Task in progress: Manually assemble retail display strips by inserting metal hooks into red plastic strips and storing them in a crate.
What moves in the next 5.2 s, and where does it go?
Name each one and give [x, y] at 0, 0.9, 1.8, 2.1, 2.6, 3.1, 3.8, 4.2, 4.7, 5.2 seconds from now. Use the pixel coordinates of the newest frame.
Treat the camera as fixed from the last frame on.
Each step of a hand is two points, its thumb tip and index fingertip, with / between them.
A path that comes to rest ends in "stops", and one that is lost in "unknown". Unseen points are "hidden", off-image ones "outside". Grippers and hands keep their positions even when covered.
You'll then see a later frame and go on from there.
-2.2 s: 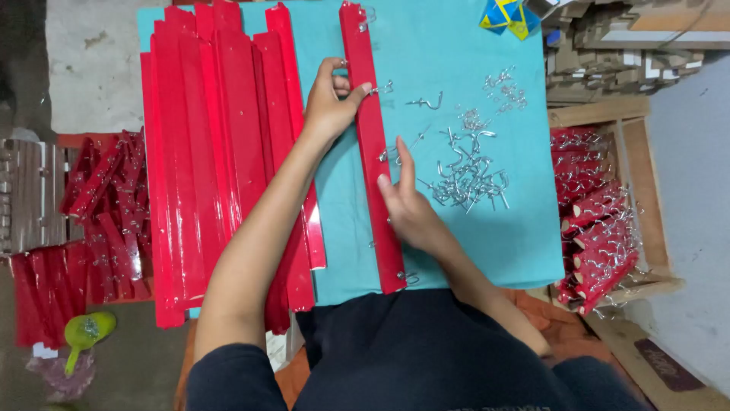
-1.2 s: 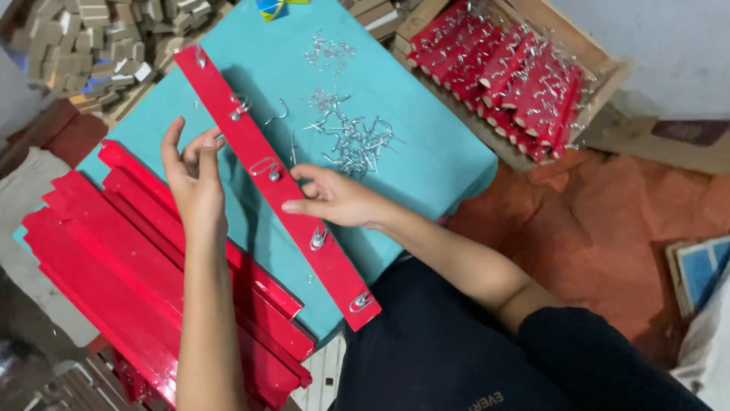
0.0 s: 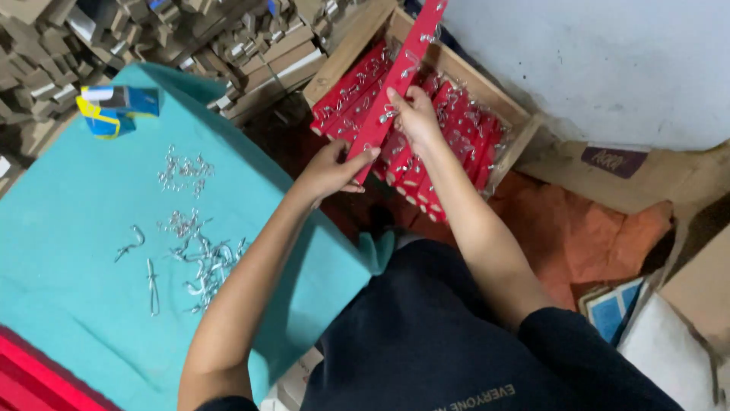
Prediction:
red strip with metal hooks: [401, 78] [405, 108] hidden hidden hidden hidden hidden hidden hidden hidden
red plastic strip: outside outside outside outside outside outside outside outside outside [107, 320]
left hand: [378, 150]/[364, 154] [387, 131]/[370, 138] [371, 160]/[362, 141] [266, 312]/[253, 289] outside outside outside outside outside [137, 364]/[117, 343]
right hand: [389, 87]/[397, 92] [394, 109]/[404, 118] [355, 110]/[348, 93] [280, 226]/[264, 207] outside [135, 405]/[138, 378] outside/[84, 393] outside/[84, 392] [110, 409]/[97, 395] [140, 331]/[144, 313]

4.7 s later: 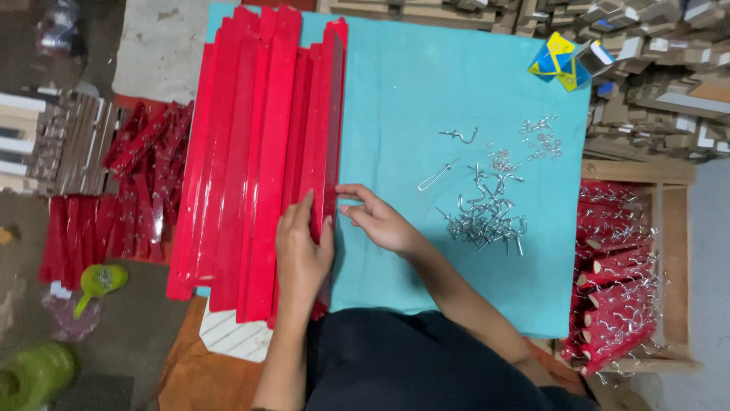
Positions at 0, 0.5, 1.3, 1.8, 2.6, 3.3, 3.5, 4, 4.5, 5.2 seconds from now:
red plastic strip: [326, 169] [420, 163] [414, 173] [416, 175] stops
small metal screw eye: hidden hidden hidden [508, 148] [424, 85] [420, 87] stops
left hand: [328, 222]/[312, 193] [403, 207]/[408, 181] [417, 241]/[404, 182] [432, 217]/[411, 161] [413, 204]/[410, 155] stops
right hand: [345, 208]/[336, 188] [409, 188]/[427, 181] [511, 155]/[512, 141] [512, 161]/[511, 147] [424, 80]/[425, 83] [423, 89]/[428, 92] [416, 92]/[419, 77] [420, 85]/[423, 85] [420, 90]/[422, 77] [416, 89]/[423, 90]

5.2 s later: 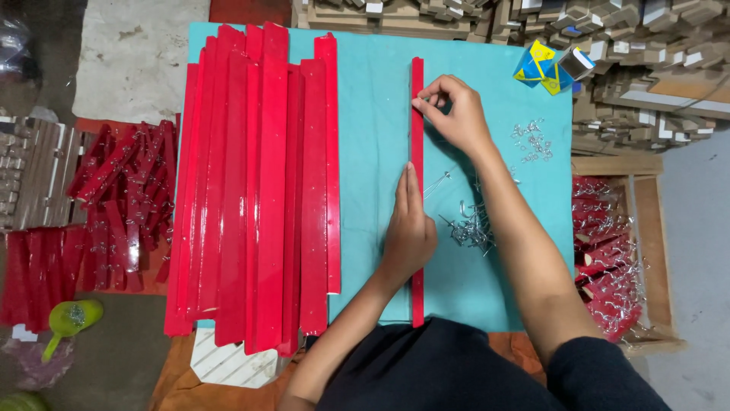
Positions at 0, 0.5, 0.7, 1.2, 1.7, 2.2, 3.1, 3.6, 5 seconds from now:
red plastic strip: [417, 191] [418, 191] [418, 191] [418, 194] [417, 194] [417, 192] [416, 192] [418, 190] [418, 135]
left hand: [419, 216]/[412, 167] [419, 218]/[412, 166] [418, 217]/[413, 166] [421, 217]/[412, 168] [420, 217]/[411, 167] [420, 217]/[410, 167] [419, 217]/[412, 169] [420, 217]/[411, 167] [422, 160]/[412, 116]
right hand: [415, 101]/[422, 102] [417, 98]/[429, 106] [417, 98]/[429, 107] [415, 103]/[424, 104] [420, 102]/[415, 94] [416, 101]/[424, 108] [420, 103]/[414, 99] [420, 102]/[429, 106] [478, 154]/[488, 152]

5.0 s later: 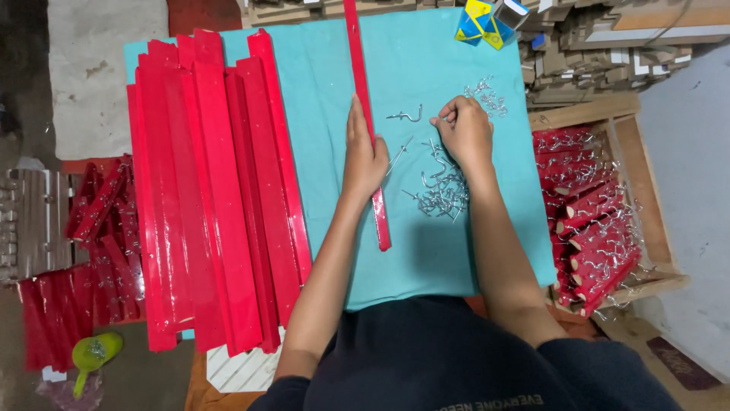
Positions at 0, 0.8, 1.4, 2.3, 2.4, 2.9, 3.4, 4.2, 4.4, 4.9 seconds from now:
small metal screw eye: [433, 120] [376, 202] stops
left hand: [376, 139]/[356, 96] [403, 235]/[364, 183] [393, 239]/[367, 184] stops
right hand: [435, 123]/[442, 119] [379, 203]/[377, 197] [381, 201]/[380, 198] [374, 203]/[371, 200] [373, 204]/[374, 201] [371, 202]/[378, 202] [371, 203]/[379, 201] [371, 203]/[379, 200] [370, 203]/[385, 207] [371, 204]/[378, 200]

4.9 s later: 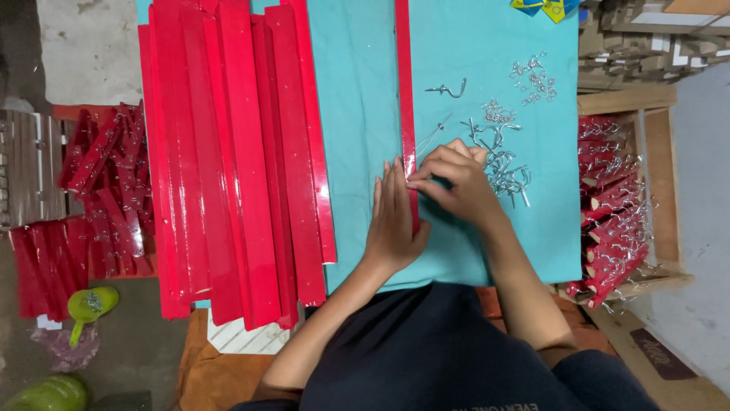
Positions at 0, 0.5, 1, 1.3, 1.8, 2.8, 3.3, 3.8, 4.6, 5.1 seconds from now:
red plastic strip: [406, 97] [407, 98] [407, 96] [405, 93] [408, 91] [408, 87] [409, 85] [410, 88] [396, 99] [394, 109]
metal screw hook: hidden hidden hidden hidden hidden hidden hidden hidden [524, 131] [420, 207]
right hand: [406, 186]/[413, 181] [413, 185]/[412, 178] [407, 185]/[420, 187] [410, 187]/[407, 177] [406, 186]/[420, 189] [407, 191]/[415, 182] [404, 185]/[417, 187] [399, 187]/[410, 193] [537, 121]/[547, 132] [418, 195]/[437, 209]

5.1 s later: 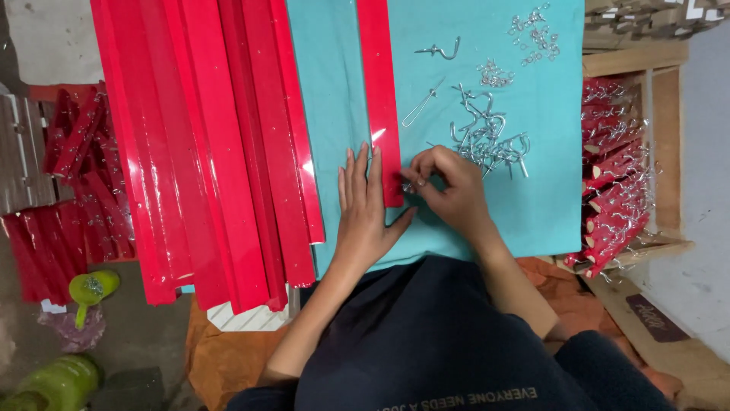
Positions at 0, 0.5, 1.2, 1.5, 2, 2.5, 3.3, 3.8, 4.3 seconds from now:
red plastic strip: [378, 74] [379, 80] [381, 75] [379, 62] [381, 52] [379, 65] [373, 66] [375, 65] [375, 53]
metal screw hook: [408, 183] [408, 184] [389, 191] [390, 192] [392, 192] [394, 193] [394, 193] [394, 193] hidden
metal screw hook: hidden hidden hidden hidden [514, 154] [521, 121] [407, 120] [389, 125] hidden
left hand: [415, 210]/[377, 149] [408, 206]/[379, 152] [379, 206]/[361, 154] [415, 139]/[399, 104] [417, 146]/[411, 105] [359, 145]/[353, 103] [364, 150]/[355, 114] [368, 149]/[355, 112] [407, 165]/[383, 112]
right hand: [406, 170]/[427, 184] [406, 159]/[419, 182] [392, 183]/[391, 189] [403, 206]/[405, 182] [515, 161]/[518, 150] [505, 133]/[510, 128] [400, 121]/[399, 121] [389, 124]/[389, 128] [386, 133]/[386, 124]

